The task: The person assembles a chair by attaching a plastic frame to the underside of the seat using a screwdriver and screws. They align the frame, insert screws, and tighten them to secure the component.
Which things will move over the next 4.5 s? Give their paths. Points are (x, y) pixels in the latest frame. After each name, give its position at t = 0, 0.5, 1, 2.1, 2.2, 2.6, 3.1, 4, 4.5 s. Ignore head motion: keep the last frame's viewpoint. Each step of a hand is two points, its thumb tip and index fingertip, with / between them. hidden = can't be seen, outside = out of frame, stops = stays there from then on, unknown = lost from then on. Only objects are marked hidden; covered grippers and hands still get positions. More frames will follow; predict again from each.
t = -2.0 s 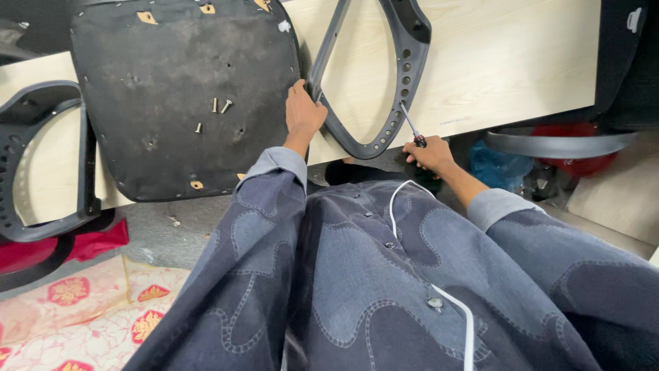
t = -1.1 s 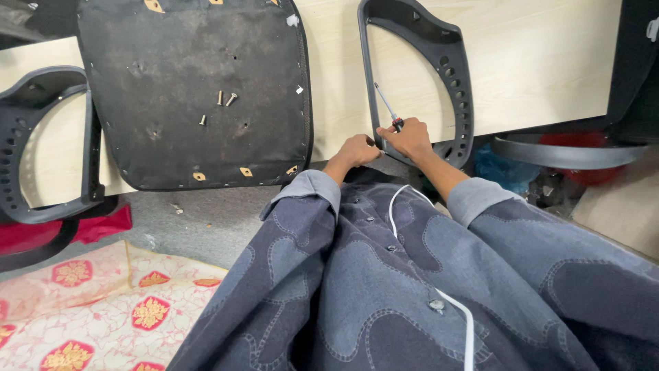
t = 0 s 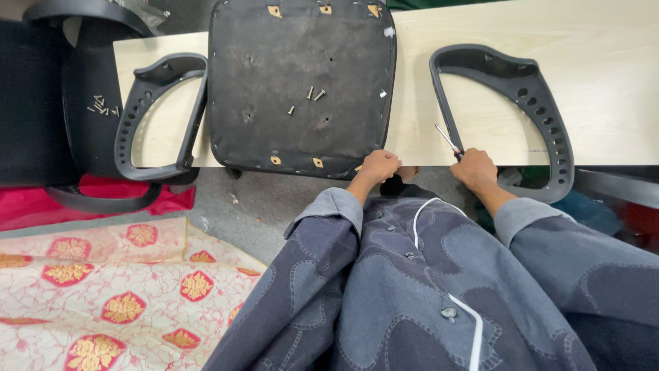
screwdriver with red and black handle: (452, 145) (463, 162) (465, 164) (410, 217) (409, 214) (410, 193) (407, 187) (483, 255) (492, 231)
black plastic armrest frame: (515, 113) (508, 138) (487, 133) (373, 185) (369, 188) (353, 197) (350, 198) (473, 209) (473, 189)
left hand: (399, 161)/(397, 165) (383, 158)/(381, 164) (387, 158)/(385, 163) (383, 181)/(379, 184) (362, 180)/(369, 186) (329, 188)/(341, 196) (324, 191)/(338, 197) (450, 210)/(450, 209) (452, 199)/(446, 191)
right hand: (457, 165)/(467, 164) (467, 182)/(481, 183) (468, 179)/(478, 175) (420, 231)/(422, 217) (416, 228)/(417, 215) (410, 211)/(413, 198) (402, 218)/(411, 192) (463, 281)/(494, 271) (466, 254)/(498, 251)

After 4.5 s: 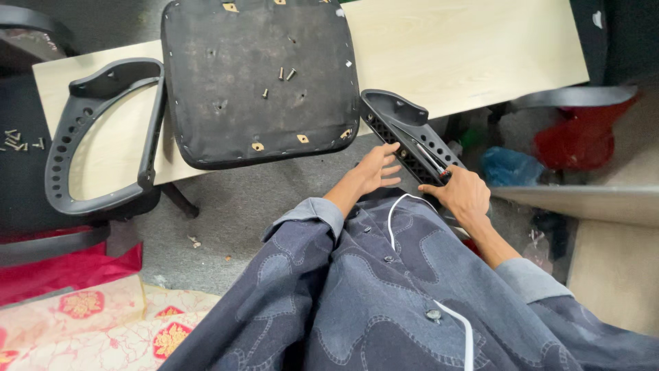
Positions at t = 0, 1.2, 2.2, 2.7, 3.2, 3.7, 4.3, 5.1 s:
screwdriver with red and black handle: (435, 164) (372, 104) (233, 122) (234, 130) (224, 133) (234, 135) (287, 136) (346, 180)
black plastic armrest frame: (412, 139) (432, 70) (442, 58) stops
black plastic armrest frame: (98, 134) (98, 134) (98, 134) (113, 139) (90, 129) (121, 141) (217, 175) (290, 211)
left hand: (396, 148)/(390, 148) (283, 153)/(288, 150) (148, 161)/(118, 175) (176, 163)/(170, 158) (157, 148)/(152, 157) (187, 178)/(178, 181) (262, 217)/(252, 217) (275, 229)/(271, 208)
right hand: (419, 190)/(444, 181) (378, 123)/(390, 118) (232, 132)/(249, 130) (228, 138)/(246, 139) (223, 145)/(238, 144) (232, 146)/(250, 145) (301, 148)/(280, 119) (355, 190)/(348, 176)

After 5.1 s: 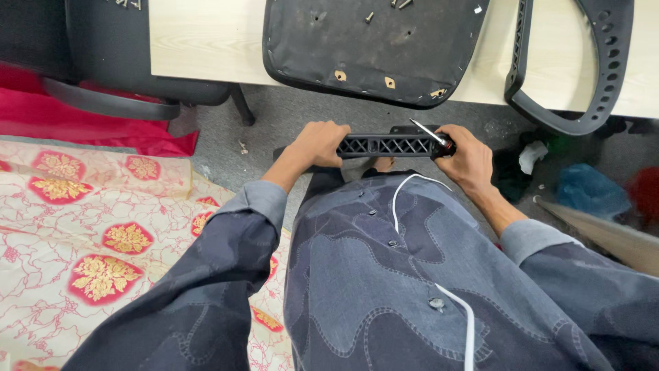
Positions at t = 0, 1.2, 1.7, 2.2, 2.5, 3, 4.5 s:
screwdriver with red and black handle: (435, 136) (421, 100) (412, 99) (421, 94) (418, 95) (421, 94) (416, 83)
black plastic armrest frame: (371, 146) (370, 104) (360, 97) (364, 99) (364, 98) (364, 98) (367, 111)
left hand: (337, 158)/(340, 137) (333, 97)/(345, 85) (321, 87)/(336, 70) (327, 99)/(337, 75) (325, 97)/(337, 74) (325, 96)/(336, 75) (349, 55)/(346, 32)
right hand: (438, 150)/(439, 132) (415, 125)/(430, 108) (407, 122)/(428, 95) (411, 125)/(431, 101) (411, 122)/(431, 100) (412, 125)/(432, 103) (415, 103)/(421, 103)

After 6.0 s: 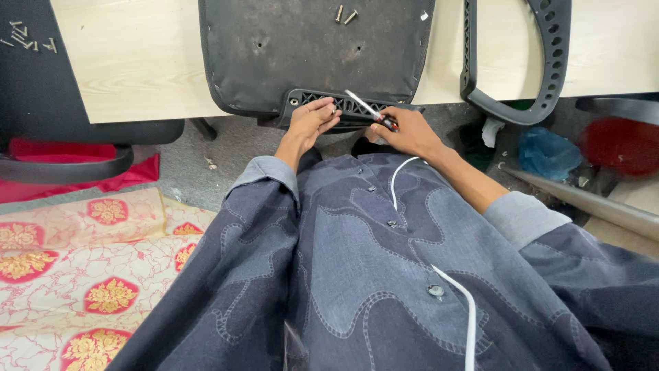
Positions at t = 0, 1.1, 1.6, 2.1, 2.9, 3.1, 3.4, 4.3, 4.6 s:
screwdriver with red and black handle: (374, 111) (359, 85) hidden hidden (397, 81) (396, 88) (378, 92) (367, 91) (366, 92)
black plastic armrest frame: (348, 109) (332, 104) (349, 107) (353, 108) (352, 111) (350, 106) (355, 98) (338, 103) (337, 105)
black padded chair seat: (314, 39) (314, 39) hidden hidden (289, 60) stops
short silver screw: (333, 107) (352, 106) hidden hidden (389, 94) (386, 99) (366, 102) (359, 101) (357, 101)
left hand: (331, 106)/(333, 100) (348, 101)/(351, 99) (309, 58)/(309, 59) (317, 110)/(328, 85) (313, 115)/(322, 98) (318, 110)/(322, 94) (321, 98)/(328, 80) (328, 114)/(325, 120) (328, 114)/(326, 107)
right hand: (371, 127)/(377, 115) (354, 105)/(361, 107) unknown

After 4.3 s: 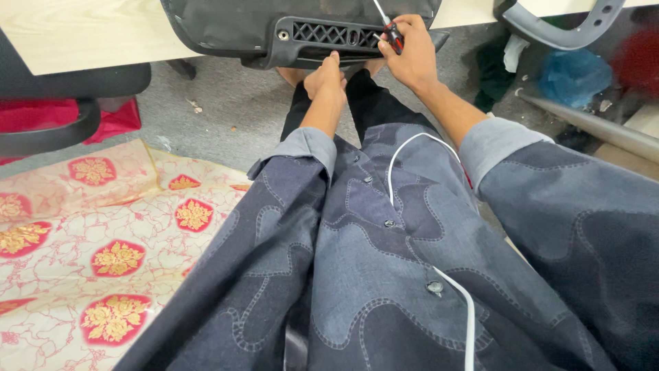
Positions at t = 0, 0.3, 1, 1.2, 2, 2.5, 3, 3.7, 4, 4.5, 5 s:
screwdriver with red and black handle: (387, 22) (386, 23) (373, 17) (367, 22) (370, 19) (432, 43) (438, 29) (380, 34) (377, 29) stops
black plastic armrest frame: (348, 38) (346, 40) (332, 29) (329, 34) (321, 47) (316, 44) (324, 38) (348, 35) stops
short silver screw: (377, 36) (374, 36) (362, 30) (357, 39) (357, 29) (417, 44) (426, 22) (379, 31) (358, 35) (358, 40) (356, 34)
left hand: (336, 54)/(333, 62) (337, 53)/(334, 44) (323, 49)/(317, 50) (312, 53)/(310, 53) (304, 40)/(302, 38) (300, 34)/(298, 42) (305, 28)/(303, 45) (332, 22)/(331, 47) (331, 22)/(326, 50) stops
right hand: (382, 46)/(388, 39) (378, 44)/(384, 38) (368, 38)/(375, 30) (362, 45)/(368, 37) (361, 37)/(370, 28) (411, 50)/(412, 51) (421, 30)/(420, 34) (359, 35)/(367, 35) (358, 40)/(361, 38) stops

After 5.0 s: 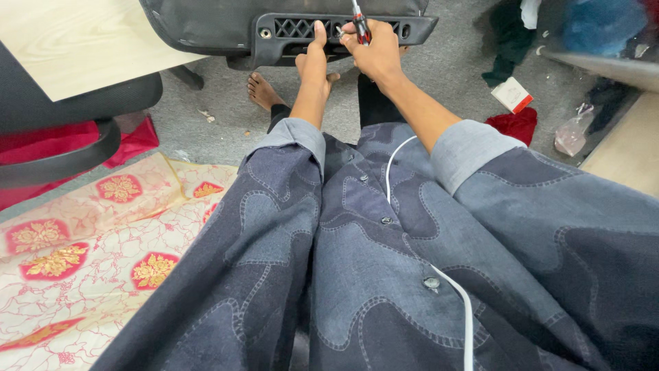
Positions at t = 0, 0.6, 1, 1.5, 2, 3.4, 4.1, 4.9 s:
screwdriver with red and black handle: (359, 21) (351, 20) (351, 22) (352, 15) (333, 18) (355, 20) (358, 23) (359, 25)
black plastic armrest frame: (338, 30) (335, 32) (336, 33) (336, 30) (319, 44) (321, 50) stops
short silver screw: (340, 31) (341, 28) (342, 30) (336, 28) (317, 41) (315, 46) stops
left hand: (318, 23)/(314, 52) (317, 25)/(319, 51) (318, 25)/(321, 51) (316, 28)/(318, 57) (320, 43)/(307, 35) (311, 50)/(312, 43) stops
right hand: (343, 38)/(346, 30) (338, 34)/(343, 31) (339, 36)/(344, 33) (336, 28)/(343, 36) (324, 44)/(331, 42) (348, 57)/(353, 55) (350, 58)/(356, 56) (352, 61)/(357, 59)

